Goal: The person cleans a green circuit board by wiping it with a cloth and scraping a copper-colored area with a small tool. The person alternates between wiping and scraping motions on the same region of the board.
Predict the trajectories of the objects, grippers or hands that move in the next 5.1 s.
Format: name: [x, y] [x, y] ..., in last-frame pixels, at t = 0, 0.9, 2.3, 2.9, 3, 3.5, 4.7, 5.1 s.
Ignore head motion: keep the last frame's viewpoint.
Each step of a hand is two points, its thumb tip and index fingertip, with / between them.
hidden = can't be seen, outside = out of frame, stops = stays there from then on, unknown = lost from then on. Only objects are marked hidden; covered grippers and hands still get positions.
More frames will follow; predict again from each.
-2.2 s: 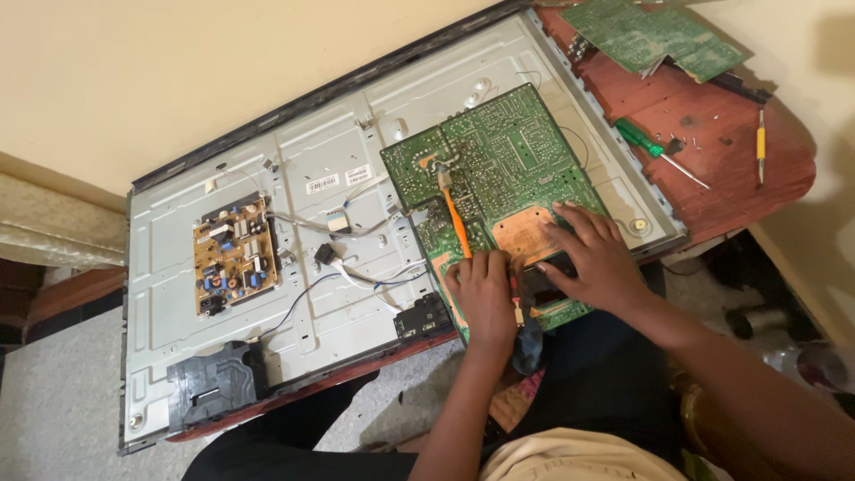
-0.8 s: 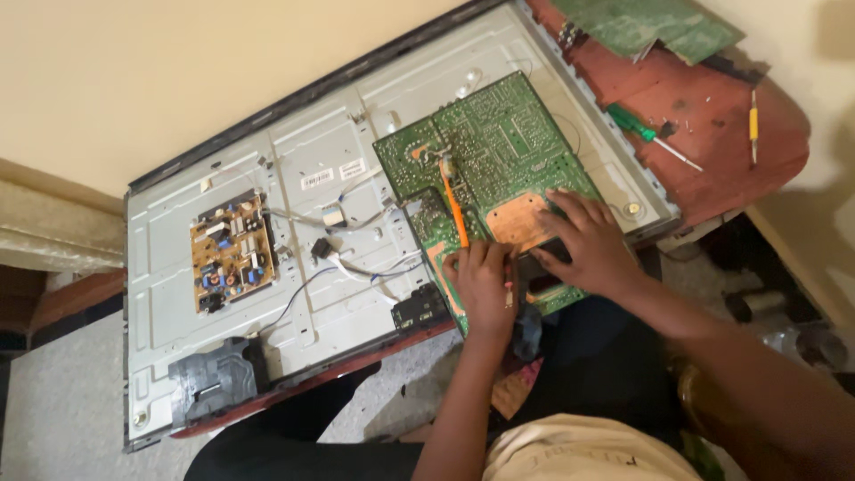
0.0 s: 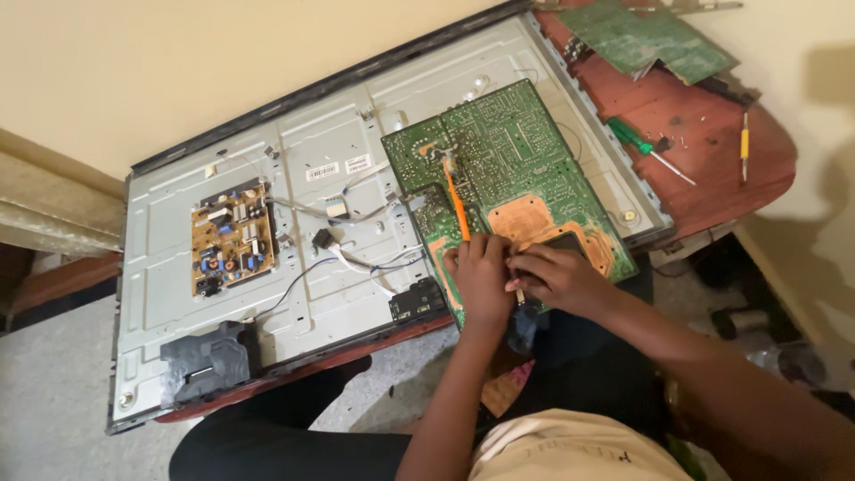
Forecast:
small red-handled scraping tool: [517, 281] [564, 232] [561, 239] [559, 242] [560, 240] [561, 241] [576, 235] [563, 250]
right hand: [513, 285]/[511, 262] [548, 235]/[550, 224] [565, 250]/[549, 234] [562, 252]/[546, 237] [563, 254]/[546, 240] [564, 251]/[551, 236] [554, 241]/[553, 224] [545, 249]/[550, 233]

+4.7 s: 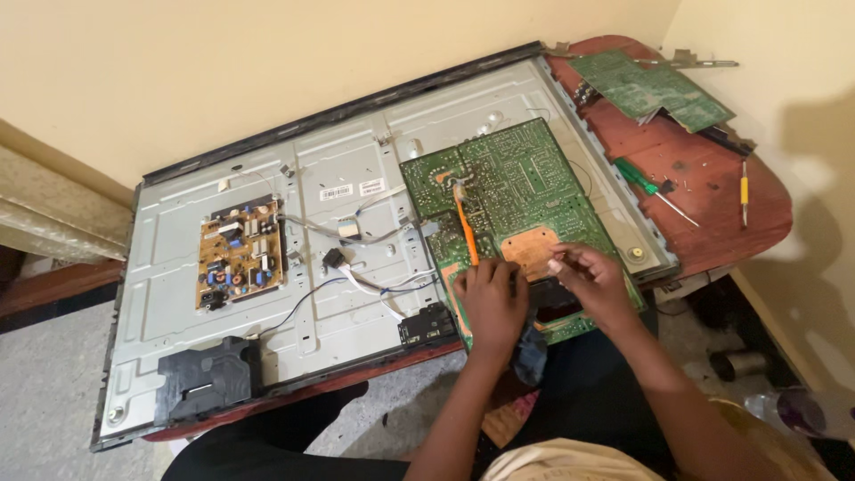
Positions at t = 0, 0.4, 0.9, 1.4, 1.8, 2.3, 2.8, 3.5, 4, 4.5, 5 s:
small red-handled scraping tool: [574, 265] [562, 278] [561, 280] [561, 280] [566, 284] [564, 283] [568, 282] [570, 283] [571, 282] [550, 257] [548, 261]
right hand: [554, 269]/[552, 252] [544, 277]/[549, 262] [545, 276]/[547, 262] [543, 273]/[547, 262] [550, 270]/[552, 264] [549, 273]/[551, 264] [551, 275]/[552, 264] [551, 275]/[556, 267] [551, 273]/[554, 265] [527, 257]/[531, 246] [526, 255]/[529, 246]

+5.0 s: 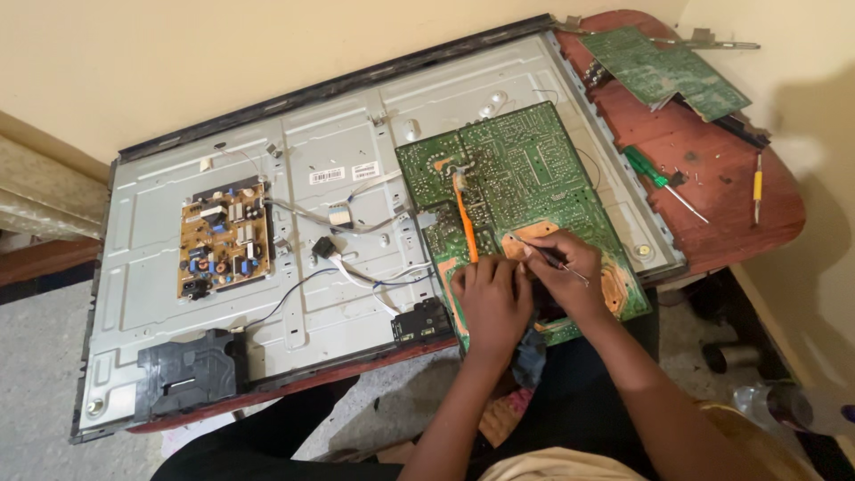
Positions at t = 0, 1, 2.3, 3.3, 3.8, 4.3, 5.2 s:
small red-handled scraping tool: [550, 258] [551, 259] [551, 259] [550, 260] [550, 263] [550, 263] [570, 277]
right hand: [528, 251]/[531, 241] [527, 253]/[530, 245] [531, 251]/[533, 247] [527, 251]/[534, 247] [528, 251]/[534, 247] [526, 252]/[533, 249] [549, 263]/[554, 261]

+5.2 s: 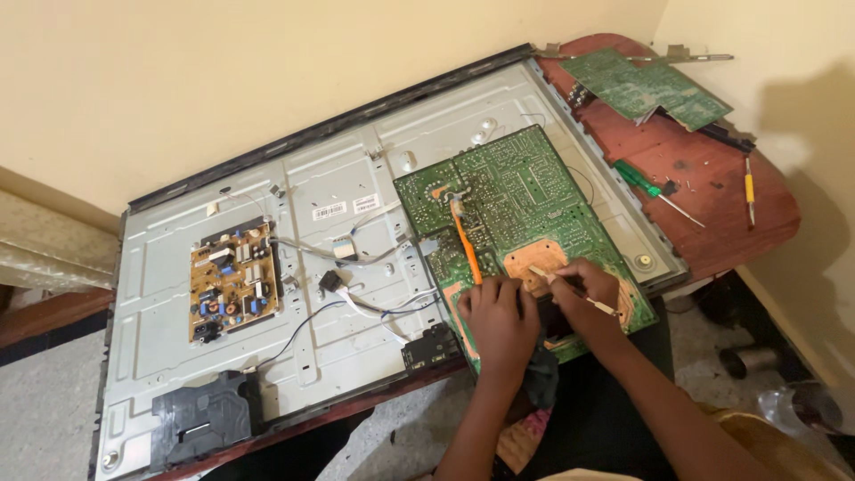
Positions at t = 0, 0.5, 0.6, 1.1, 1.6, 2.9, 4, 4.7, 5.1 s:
orange toothbrush: [469, 251] [469, 251] [469, 252] [468, 252] [468, 252] [467, 251] [502, 250] [510, 265] [487, 278]
dark blue cloth: [541, 378] [540, 379] [540, 379] [541, 379] [539, 378] [539, 376] [538, 370] [534, 379] [503, 388]
small red-handled scraping tool: [574, 291] [572, 290] [568, 290] [568, 292] [569, 291] [567, 287] [577, 280] [598, 282] [596, 284]
left hand: [524, 288]/[519, 283] [526, 291]/[518, 283] [526, 291]/[518, 283] [525, 292]/[518, 284] [525, 291]/[518, 283] [524, 289]/[517, 283] [504, 295]/[495, 264] [502, 292]/[496, 285] [481, 309]/[478, 307]
right hand: [552, 279]/[557, 277] [549, 277]/[554, 275] [548, 277]/[556, 275] [550, 277]/[558, 275] [548, 275]/[557, 276] [547, 275]/[556, 273] [562, 268]/[562, 265] [577, 262]/[577, 262] [579, 260]/[578, 261]

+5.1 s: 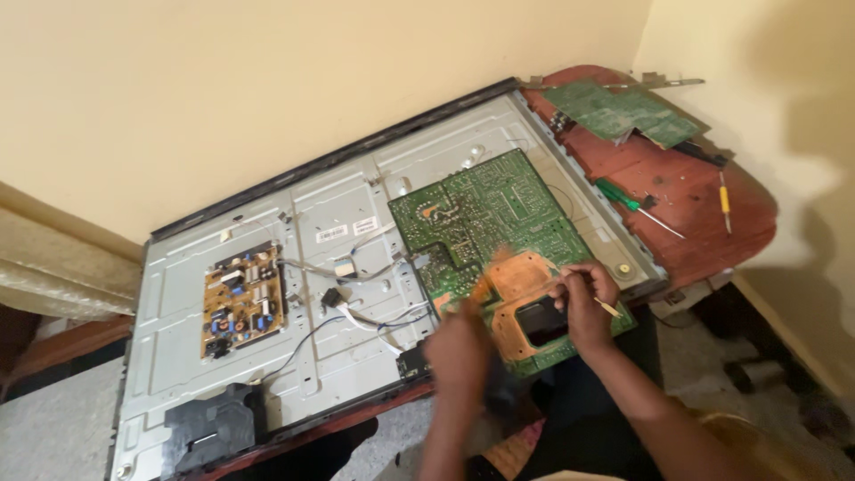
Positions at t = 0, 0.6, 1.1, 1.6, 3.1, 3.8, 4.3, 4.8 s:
orange toothbrush: [481, 289] [480, 315] [473, 297] [472, 271] stops
dark blue cloth: [498, 394] [460, 410] [477, 393] [494, 378] stops
small red-handled scraping tool: [585, 291] [587, 295] [587, 294] [562, 289] [564, 290] [557, 291] [552, 295] [548, 295]
left hand: [476, 318]/[473, 317] [460, 333]/[455, 338] [455, 316]/[452, 322] [465, 297]/[458, 289] stops
right hand: [567, 269]/[567, 270] [571, 273]/[571, 272] [567, 271]/[568, 270] [542, 281]/[542, 275] [544, 278]/[545, 279] [540, 283]/[539, 281] [531, 285]/[533, 284] [529, 284]/[532, 283]

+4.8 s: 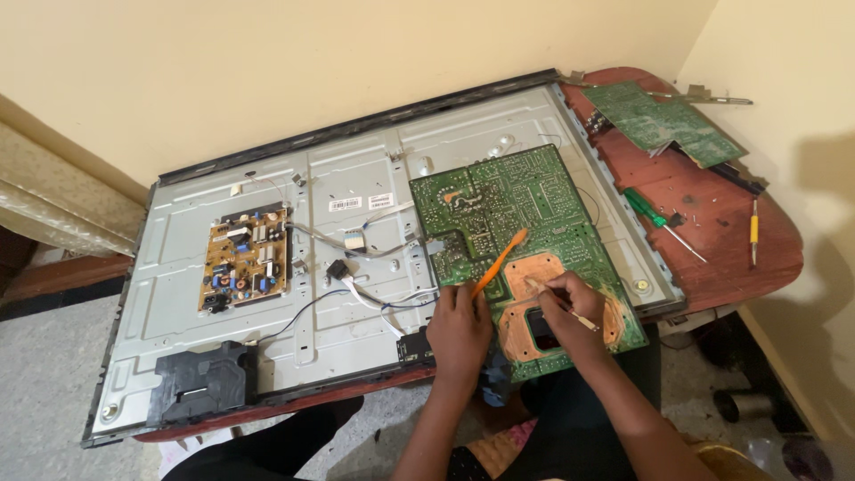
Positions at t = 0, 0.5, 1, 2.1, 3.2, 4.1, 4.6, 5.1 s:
orange toothbrush: [490, 274] [490, 273] [496, 278] [500, 296] [497, 280] stops
dark blue cloth: [494, 377] [494, 378] [492, 378] [488, 380] [504, 395] stops
small red-handled scraping tool: [562, 303] [564, 304] [572, 302] [600, 302] [576, 302] stops
left hand: [479, 295]/[470, 284] [479, 295]/[471, 284] [483, 297]/[479, 290] [487, 310]/[482, 307] [481, 312]/[480, 295] [484, 306]/[480, 300] stops
right hand: [545, 289]/[548, 289] [542, 289]/[550, 292] [560, 286]/[559, 286] [581, 280]/[582, 280] [557, 286]/[558, 286] stops

